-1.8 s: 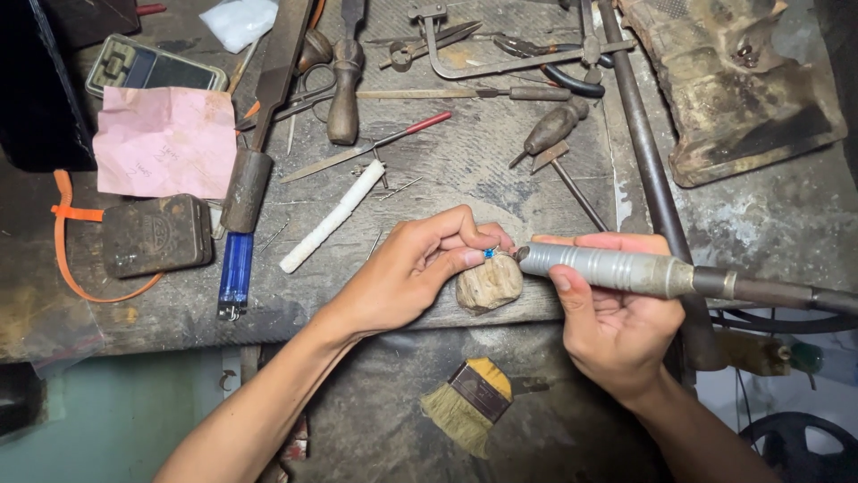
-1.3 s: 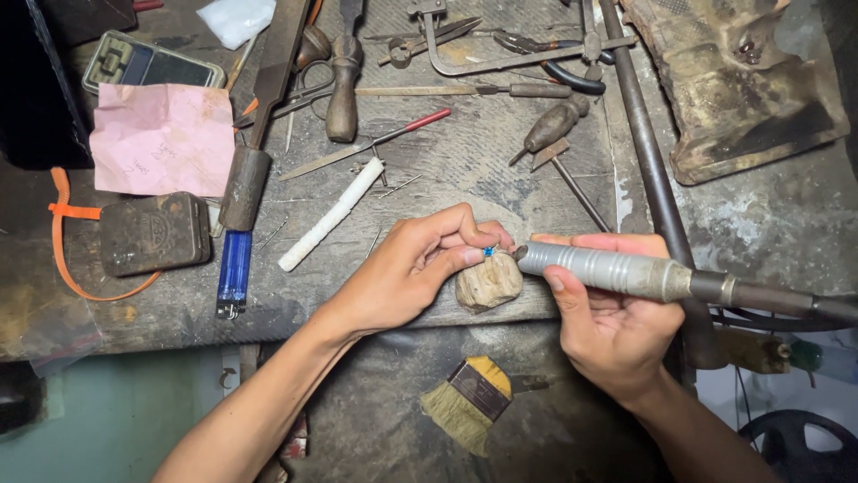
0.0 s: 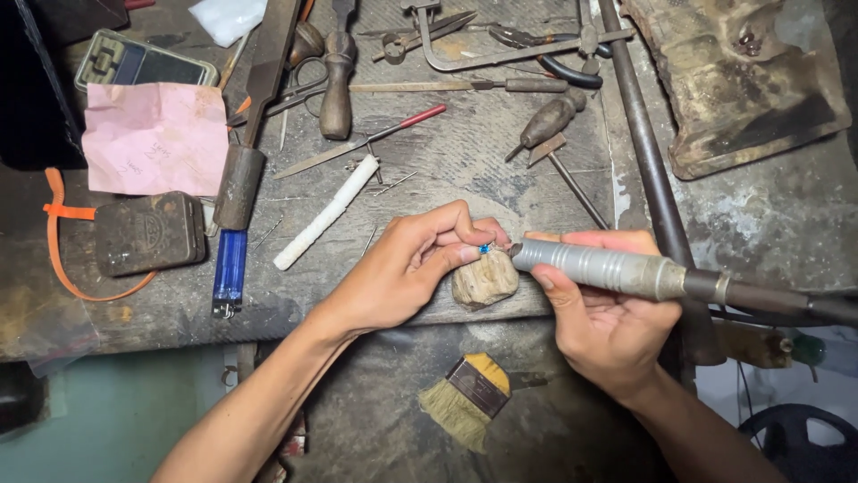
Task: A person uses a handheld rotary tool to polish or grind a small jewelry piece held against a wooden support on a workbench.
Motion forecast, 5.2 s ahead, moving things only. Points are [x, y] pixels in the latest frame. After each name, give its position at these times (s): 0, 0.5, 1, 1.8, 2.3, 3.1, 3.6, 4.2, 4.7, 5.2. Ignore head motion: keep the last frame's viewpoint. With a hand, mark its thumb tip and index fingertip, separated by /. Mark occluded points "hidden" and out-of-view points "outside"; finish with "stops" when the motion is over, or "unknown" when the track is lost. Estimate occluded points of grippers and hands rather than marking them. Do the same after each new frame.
silver rotary tool handpiece: [603, 268] [607, 272] [631, 269] [606, 276] [601, 278] [595, 280] [597, 281] [596, 279] [602, 283] [615, 281]
left hand: [478, 245]/[470, 258] [478, 246]/[478, 257] [475, 248]/[481, 247] [482, 251]/[471, 260] [481, 245]/[459, 256] [480, 246]/[462, 255] [482, 247]/[463, 256] [480, 248]/[460, 256] [479, 247]/[473, 256] [474, 245]/[483, 247]
right hand: [537, 269]/[572, 244] [545, 267]/[577, 244] [604, 273]/[643, 256] [559, 272]/[585, 249] [540, 273]/[564, 246] [537, 274]/[562, 248] [533, 274]/[556, 248] [528, 273]/[554, 247] [532, 276]/[559, 249] [553, 272]/[581, 247]

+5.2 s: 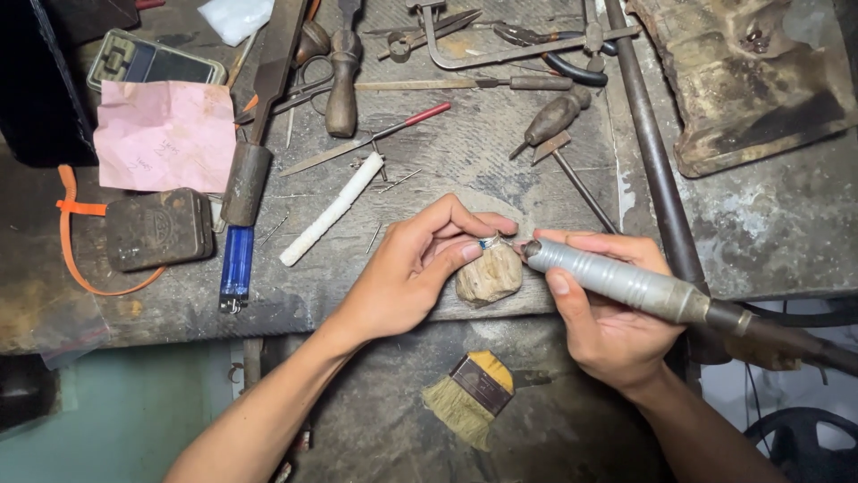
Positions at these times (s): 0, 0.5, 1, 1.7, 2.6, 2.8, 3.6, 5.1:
silver rotary tool handpiece: [618, 279] [626, 280] [620, 288] [596, 302] [630, 268] [621, 275] [617, 274] [608, 274]
silver ring with blue stone: [488, 243] [461, 242] [455, 236] [455, 236] [473, 239] [491, 247] stops
white wax stick: [332, 209] [332, 209] [337, 202] [461, 270] [364, 231] stops
left hand: [477, 242]/[486, 245] [456, 246]/[466, 240] [347, 200]/[345, 175] [468, 273]/[473, 248] [467, 240]/[481, 227] [485, 252]/[499, 238] [489, 253]/[493, 256] [489, 251]/[479, 259]
right hand: [556, 270]/[585, 245] [566, 270]/[593, 242] [561, 282]/[588, 247] [539, 295]/[560, 262] [593, 264]/[617, 236] [580, 271]/[606, 249] [573, 268]/[603, 249] [546, 269]/[563, 246]

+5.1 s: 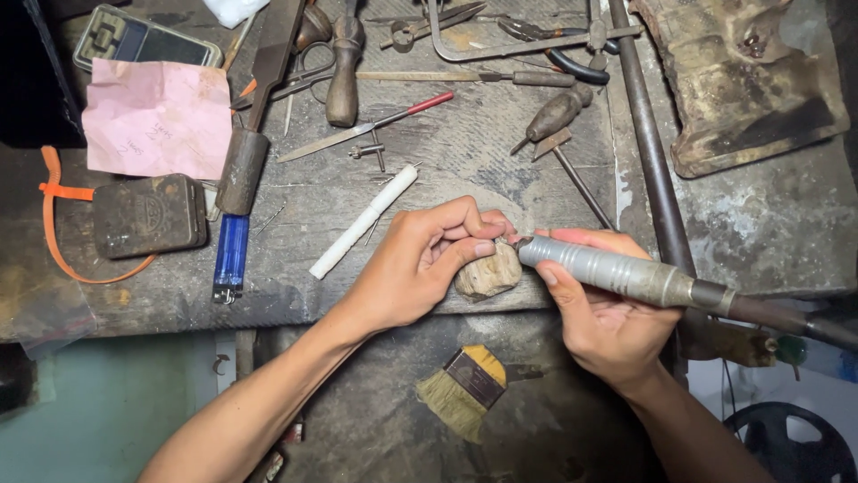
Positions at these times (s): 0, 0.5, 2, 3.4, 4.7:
silver rotary tool handpiece: [607, 270] [605, 272] [602, 277] [614, 284] [628, 277]
silver ring with blue stone: [499, 240] [500, 240] [499, 242] [499, 239] [476, 235]
left hand: [491, 244]/[481, 252] [490, 244]/[476, 254] [490, 241]/[475, 254] [489, 241]/[494, 246] [480, 248]/[465, 215]
right hand: [546, 264]/[563, 241] [544, 265]/[560, 240] [530, 268]/[546, 243] [538, 271]/[561, 245] [570, 261]/[584, 233]

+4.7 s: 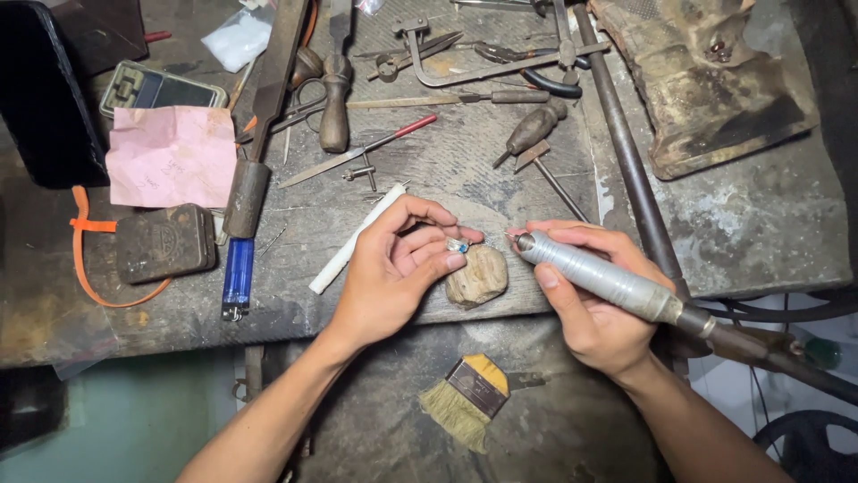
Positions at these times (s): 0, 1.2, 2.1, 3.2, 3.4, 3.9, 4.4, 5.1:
silver rotary tool handpiece: [598, 276] [609, 285] [571, 304] [608, 251] [599, 258] [594, 266] [588, 267] [587, 268]
silver ring with blue stone: [457, 246] [434, 239] hidden [460, 238] [475, 240] [480, 247] stops
white wax stick: [355, 240] [355, 240] [452, 268] [346, 231] stops
left hand: [462, 257]/[446, 227] [438, 250]/[441, 214] [452, 273]/[465, 258] [453, 246]/[469, 223] [468, 250]/[478, 220] [470, 255]/[483, 245] [468, 256]/[480, 254] [468, 254]/[474, 259]
right hand: [542, 264]/[555, 237] [557, 275]/[565, 248] [518, 298]/[525, 265] [581, 251]/[601, 234] [567, 263]/[596, 242] [555, 268]/[570, 241] [545, 268]/[566, 244] [546, 268]/[566, 244]

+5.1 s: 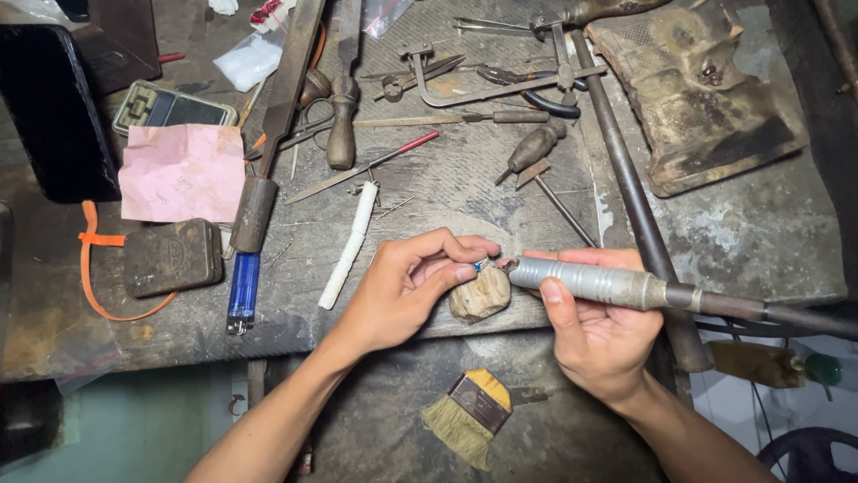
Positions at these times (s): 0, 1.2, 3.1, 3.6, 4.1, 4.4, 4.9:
silver rotary tool handpiece: [589, 283] [588, 284] [651, 304] [613, 279] [591, 286] stops
right hand: [548, 283]/[568, 259] [549, 282]/[567, 261] [613, 298]/[624, 276] [582, 277]/[597, 255] [556, 283]/[578, 264] [552, 285]/[573, 265] [546, 284]/[571, 264]

